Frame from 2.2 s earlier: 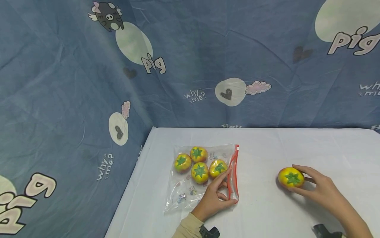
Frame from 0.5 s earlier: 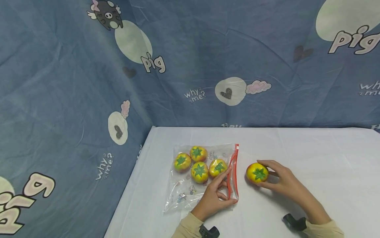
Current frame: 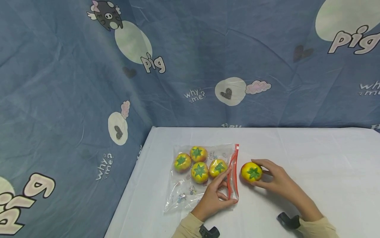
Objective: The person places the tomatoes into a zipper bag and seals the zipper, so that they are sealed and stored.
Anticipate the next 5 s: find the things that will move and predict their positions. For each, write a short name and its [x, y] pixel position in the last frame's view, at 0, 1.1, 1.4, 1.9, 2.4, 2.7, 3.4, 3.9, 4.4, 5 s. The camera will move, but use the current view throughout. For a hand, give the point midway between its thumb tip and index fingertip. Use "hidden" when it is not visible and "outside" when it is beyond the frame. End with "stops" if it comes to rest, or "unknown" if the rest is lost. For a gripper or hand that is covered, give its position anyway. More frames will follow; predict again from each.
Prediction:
yellow tomato with green top: [251, 172] [243, 171] [241, 170] [239, 169] [236, 167] [234, 166] [235, 166] [234, 165] [230, 165] [226, 168]
yellow tomato with green top: [218, 168] [218, 168] [218, 168] [218, 168] [217, 167] [215, 166] [215, 168] [213, 167] [210, 167] [207, 170]
yellow tomato with green top: [200, 173] [200, 173] [200, 173] [200, 173] [198, 173] [197, 173] [196, 173] [195, 173] [194, 173] [190, 177]
right hand: [245, 172] [236, 171] [235, 171] [232, 169] [229, 167] [228, 167] [232, 166] [233, 164] [230, 166] [226, 168]

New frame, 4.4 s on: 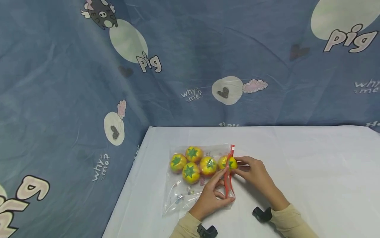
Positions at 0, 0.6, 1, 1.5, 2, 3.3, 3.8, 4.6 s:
yellow tomato with green top: [227, 164] [224, 167] [223, 164] [223, 161] [222, 159] [215, 155] stops
left hand: [225, 181] [225, 181] [225, 182] [226, 183] [226, 183] [226, 183] [227, 182] [230, 189]
right hand: [227, 165] [224, 167] [224, 165] [224, 162] [224, 161] [220, 163] [223, 164] [234, 174]

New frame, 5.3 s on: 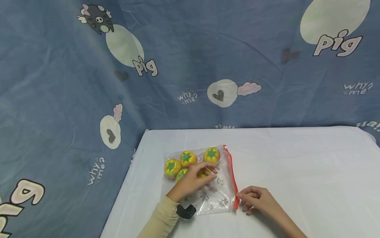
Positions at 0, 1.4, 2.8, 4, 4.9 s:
clear zipper bag with red seal: [198, 182] [200, 183] [199, 184] [220, 189] [222, 188]
yellow tomato with green top: [212, 155] [211, 155] [209, 156] [205, 164] [202, 167]
yellow tomato with green top: [203, 173] [203, 172] [202, 176] [222, 179] [222, 177]
yellow tomato with green top: [183, 177] [188, 182] [189, 185] [222, 202] [225, 200]
yellow tomato with green top: [188, 159] hidden hidden [201, 187] [202, 188]
yellow tomato with green top: [173, 168] [172, 167] [169, 171] [201, 210] [206, 212]
left hand: [211, 172] [215, 141] [212, 141] [189, 144] [182, 145]
right hand: [232, 193] [229, 200] [231, 202] [252, 157] [246, 146]

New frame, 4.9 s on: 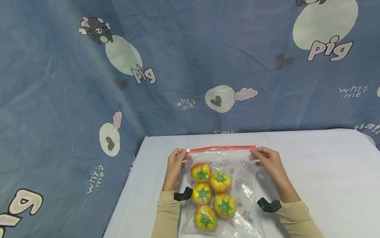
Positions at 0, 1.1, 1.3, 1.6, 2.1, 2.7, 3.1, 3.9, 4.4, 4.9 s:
left hand: [181, 151] [182, 151] [182, 151] [184, 151] [185, 151] [186, 151] [186, 151] [188, 151] stops
right hand: [245, 150] [245, 150] [245, 149] [247, 146] [241, 137] [209, 144] [200, 148] [193, 152] [191, 152] [189, 152]

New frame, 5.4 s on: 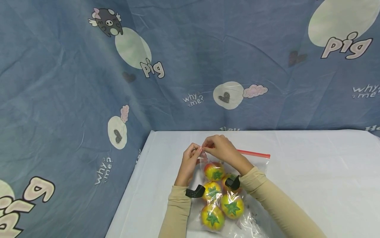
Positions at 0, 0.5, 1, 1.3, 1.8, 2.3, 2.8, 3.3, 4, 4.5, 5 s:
right hand: [197, 149] [197, 149] [200, 149] [200, 149] [200, 150] [202, 150] [204, 150] [205, 150] [208, 151] [209, 151] [211, 151]

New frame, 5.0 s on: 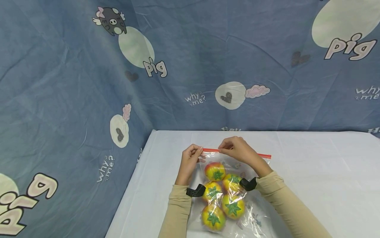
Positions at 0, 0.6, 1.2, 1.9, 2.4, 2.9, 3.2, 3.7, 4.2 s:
right hand: [213, 151] [216, 151] [219, 152] [222, 152] [224, 152] [226, 153] [227, 153] [229, 153] [231, 153]

